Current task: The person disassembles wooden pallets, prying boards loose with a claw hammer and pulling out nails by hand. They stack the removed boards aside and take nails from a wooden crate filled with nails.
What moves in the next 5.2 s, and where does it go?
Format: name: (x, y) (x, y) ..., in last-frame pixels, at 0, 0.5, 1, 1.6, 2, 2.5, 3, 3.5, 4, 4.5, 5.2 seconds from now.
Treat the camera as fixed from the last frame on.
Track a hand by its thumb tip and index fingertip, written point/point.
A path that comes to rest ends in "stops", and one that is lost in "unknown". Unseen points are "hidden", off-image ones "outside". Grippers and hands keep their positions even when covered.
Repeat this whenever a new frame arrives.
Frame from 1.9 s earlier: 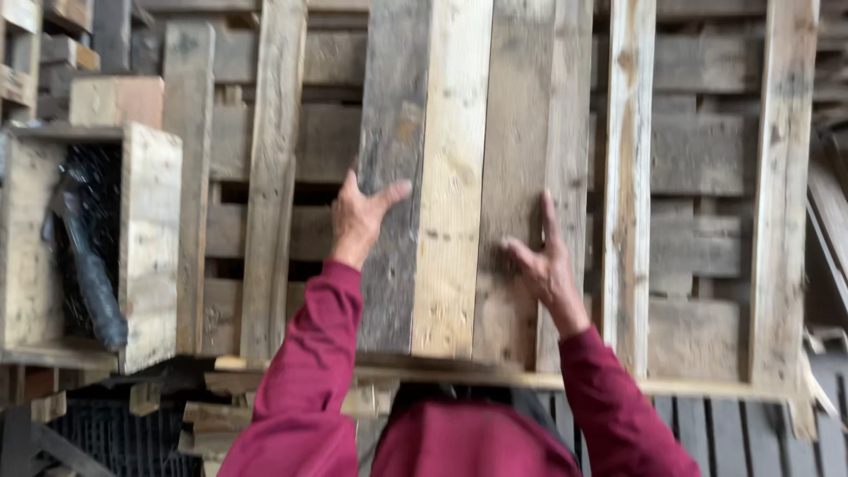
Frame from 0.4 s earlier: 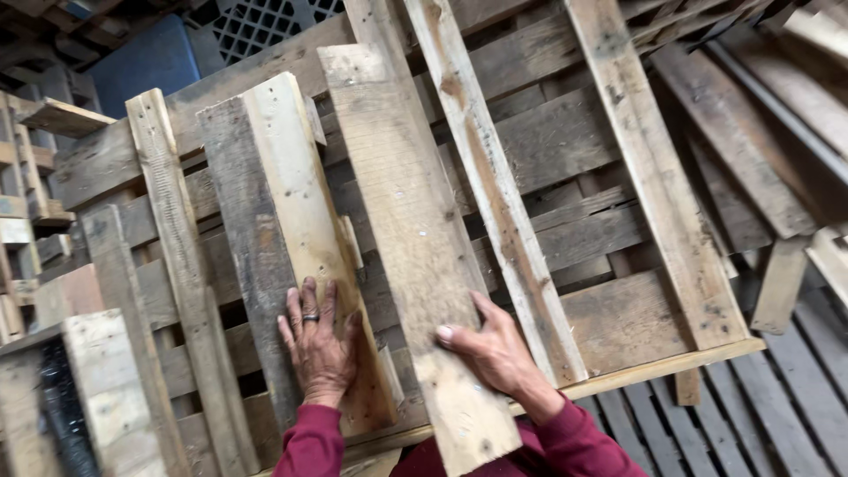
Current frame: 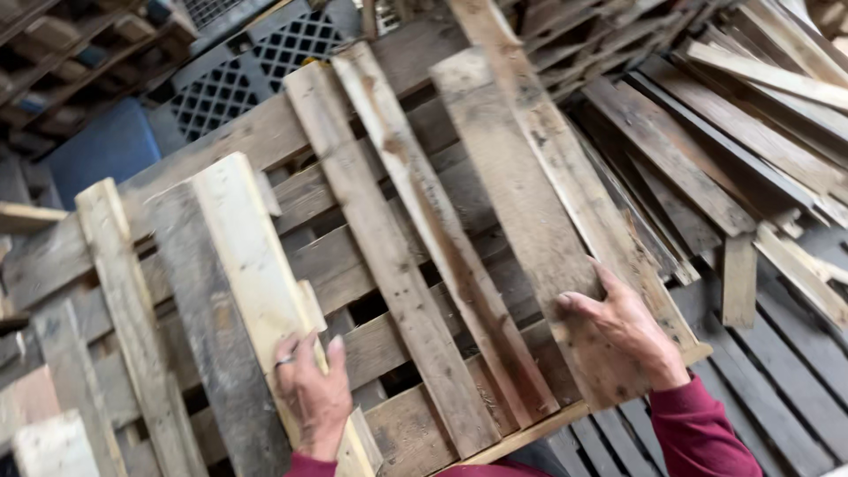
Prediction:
dark grey board with blocks: (212, 338) (212, 338) (212, 338) (212, 338) (212, 338) (217, 325) (233, 325) (232, 329) (231, 336) (227, 344) (204, 350)
pale yellow board with blocks: (272, 298) (285, 232) (285, 232) (285, 232) (285, 232) (255, 305) (276, 302) (284, 300) (286, 307) (364, 281) (435, 251)
wide brown board with blocks: (537, 225) (511, 218) (533, 223) (538, 215) (544, 203) stops
left hand: (340, 334)/(316, 318) (443, 147)/(441, 143) (474, 166)/(452, 160) (470, 159)/(471, 179) (486, 278)/(478, 258) (234, 372)/(229, 355) (241, 353)/(235, 328) (240, 357)/(231, 330) (241, 367)/(237, 338) (233, 372)/(234, 342) (191, 378)/(216, 356)
right hand: (558, 292)/(580, 254) (562, 347)/(562, 298) (547, 368)/(570, 315) (557, 346)/(583, 305) (554, 313)/(573, 281) (317, 362)/(322, 338) (318, 352)/(332, 330) (320, 354)/(343, 327) (332, 359)/(343, 342) (408, 343)/(417, 329) (470, 315)/(471, 304)

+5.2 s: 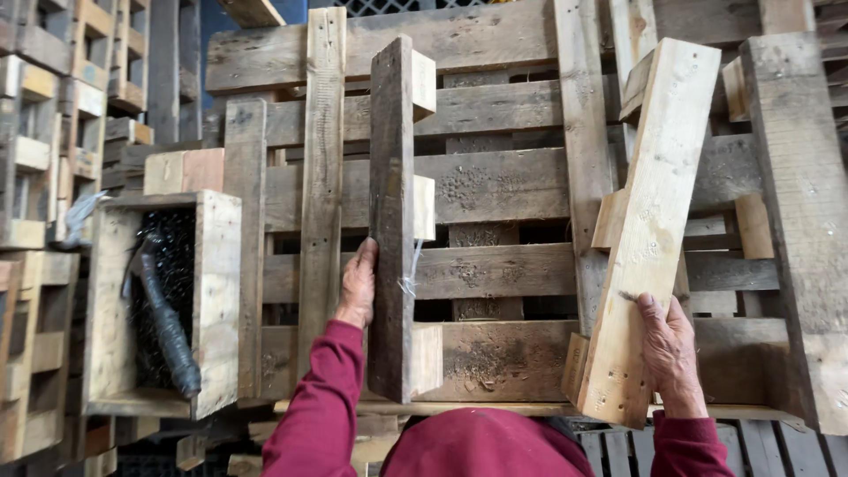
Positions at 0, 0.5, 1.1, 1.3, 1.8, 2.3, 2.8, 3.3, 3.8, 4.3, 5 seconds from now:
dark grey board with blocks: (395, 219) (440, 212) (472, 220) (522, 225) (574, 230) (564, 245) (556, 284) (559, 231) (568, 230) stops
pale yellow board with blocks: (652, 225) (648, 223) (651, 228) (668, 244) (683, 233) (678, 259) (678, 298) (675, 227) (670, 225) (401, 201) (366, 215)
left hand: (370, 237)/(384, 230) (420, 239)/(409, 221) (460, 242)/(443, 232) (514, 250)/(487, 226) (555, 274)/(532, 253) (538, 275)/(520, 258) (533, 270)/(511, 243) (544, 255)/(511, 238) (529, 264)/(522, 246) (307, 315)/(307, 300) (359, 408)/(316, 379)
right hand: (648, 298)/(639, 291) (637, 298)/(632, 288) (641, 294)/(630, 284) (678, 326)/(676, 307) (687, 319)/(685, 297) (683, 309)/(681, 288) (686, 302)/(677, 286) (690, 285)/(685, 268) (707, 299)/(672, 276) (410, 257)/(420, 243) (396, 300)/(405, 285)

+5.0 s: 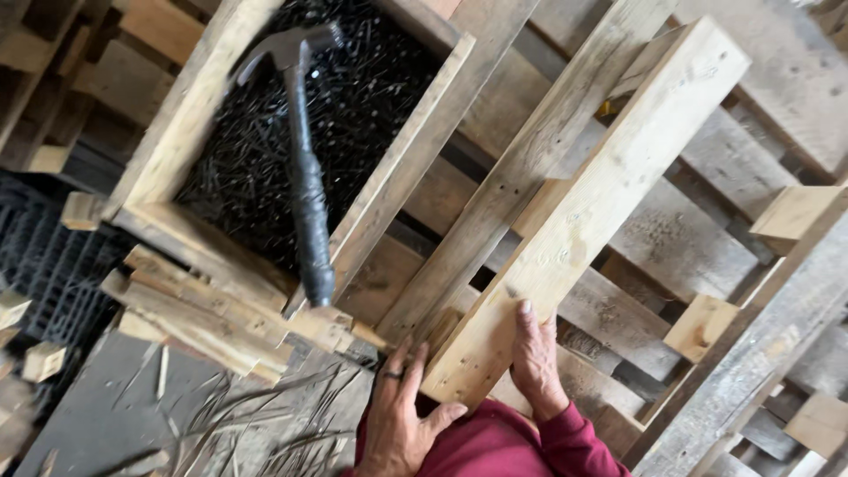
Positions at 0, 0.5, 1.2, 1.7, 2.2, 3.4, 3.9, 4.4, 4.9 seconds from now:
dark grey board with blocks: (755, 338) (755, 338) (755, 338) (701, 348) (699, 348) (750, 388) stops
pale yellow board with blocks: (583, 219) (562, 232) (568, 250) stops
wide brown board with blocks: outside outside outside outside outside outside (816, 473) (835, 467) (844, 466)
left hand: (463, 407)/(417, 341) (451, 393)/(402, 367) (681, 377)/(661, 337) (674, 341)/(647, 320) (677, 332)/(643, 315) (738, 473)/(702, 470) (751, 440)/(694, 391) (761, 431)/(705, 374) (784, 412)/(742, 384)
right hand: (524, 303)/(524, 284) (532, 303)/(527, 277) (667, 437)/(716, 437) (628, 425)/(645, 394) (614, 410)/(610, 386) outside outside outside outside

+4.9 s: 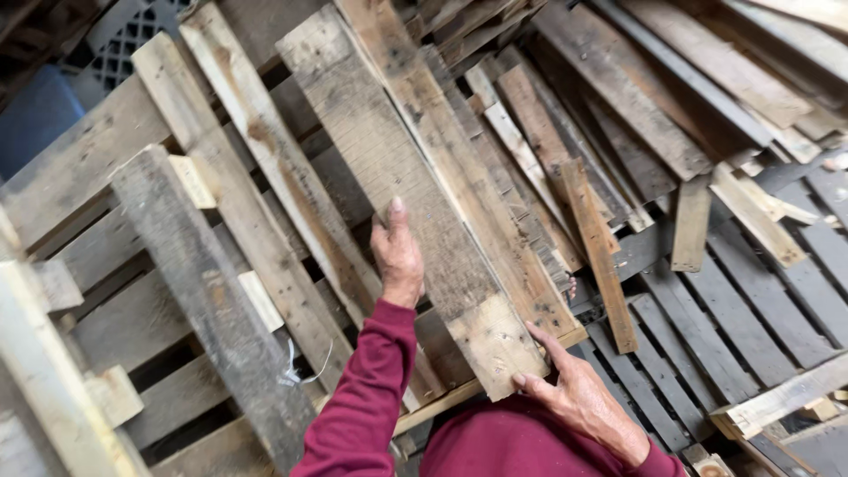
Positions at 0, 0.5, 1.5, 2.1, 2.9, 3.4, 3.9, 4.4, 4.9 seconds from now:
wide brown board with blocks: (408, 199) (468, 298) stops
grey-brown plank: (623, 86) (623, 86) (623, 86) (693, 118) (651, 142) (671, 136) (681, 141) (556, 152) (577, 140)
dark weathered plank: hidden hidden (639, 154) (639, 154) (639, 154) (661, 140) (682, 144) (565, 144) (583, 132)
tan plank with grey stripes: hidden hidden hidden hidden (694, 134) (694, 134) (677, 125) (660, 116) (640, 125)
orange-brown plank: (669, 86) (669, 86) (669, 86) (669, 86) (669, 86) (669, 86) (669, 86) (656, 110) (660, 122)
left hand: (390, 200)/(397, 200) (618, 401)/(633, 371) (677, 272)/(673, 274) (686, 156)/(664, 172) (636, 194)/(626, 203) (677, 161)/(648, 175) (674, 165)/(661, 175) (548, 236)/(540, 242) (577, 229)/(543, 229)
right hand: (518, 378)/(527, 321) (581, 408)/(584, 388) (707, 261)/(689, 259) (710, 243)/(691, 244) (700, 242)/(685, 241) (706, 245)/(688, 246) (709, 243)/(692, 245) (730, 148)/(712, 155) (712, 165)/(692, 173)

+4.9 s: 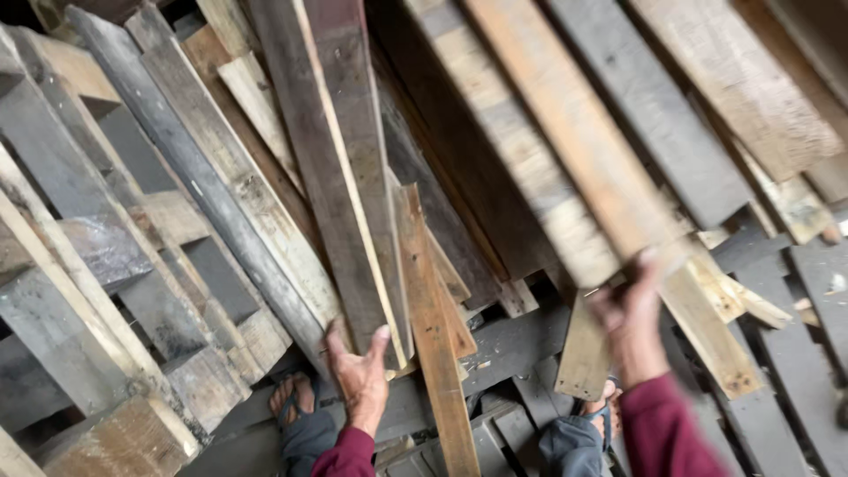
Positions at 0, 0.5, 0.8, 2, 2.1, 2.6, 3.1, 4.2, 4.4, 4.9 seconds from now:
tan plank with grey stripes: (504, 139) (325, 177) (347, 239) (374, 425) outside hidden hidden hidden hidden hidden
orange-brown plank: (572, 126) (424, 193) (283, 139) (283, 139) (283, 139) (283, 139) (283, 139) (283, 139) (283, 139) hidden
wide blue-grey plank: (512, 174) (512, 174) (512, 174) outside outside hidden hidden hidden hidden hidden
left hand: (390, 324)/(337, 312) (307, 288)/(308, 280) (336, 371)/(323, 358) outside outside outside unknown
right hand: (653, 233)/(618, 231) (412, 377)/(370, 386) (509, 329)/(509, 320) outside outside unknown

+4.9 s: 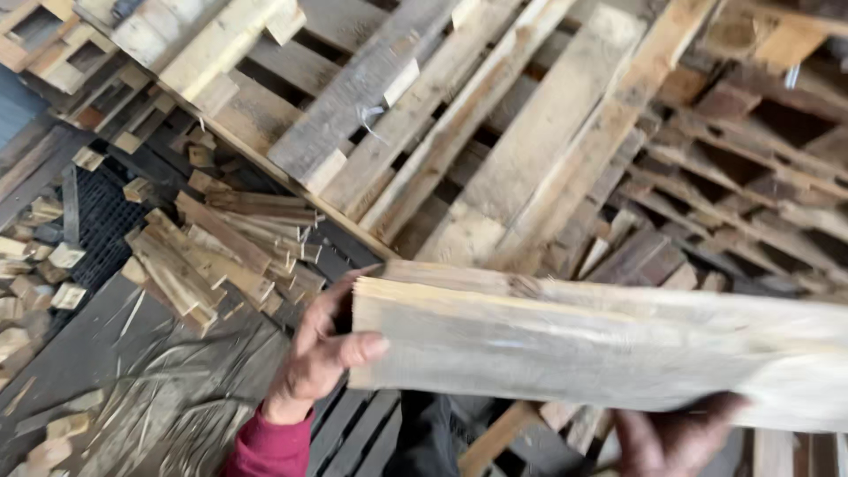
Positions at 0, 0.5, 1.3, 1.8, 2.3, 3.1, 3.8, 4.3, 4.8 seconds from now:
tan plank with grey stripes: (583, 291) outside hidden hidden hidden hidden hidden hidden hidden
wide blue-grey plank: (596, 358) outside outside outside outside (294, 111) (320, 137) (315, 140) (318, 154)
left hand: (376, 343)/(395, 274) (358, 4)/outside outside outside outside (294, 139)/(269, 172) (229, 46)/(231, 57) (223, 40)/(229, 53) unknown
right hand: (716, 403)/(739, 347) outside outside outside outside (359, 124)/(368, 96) (438, 213)/(431, 188) (425, 230)/(420, 192) (315, 217)/(350, 159)

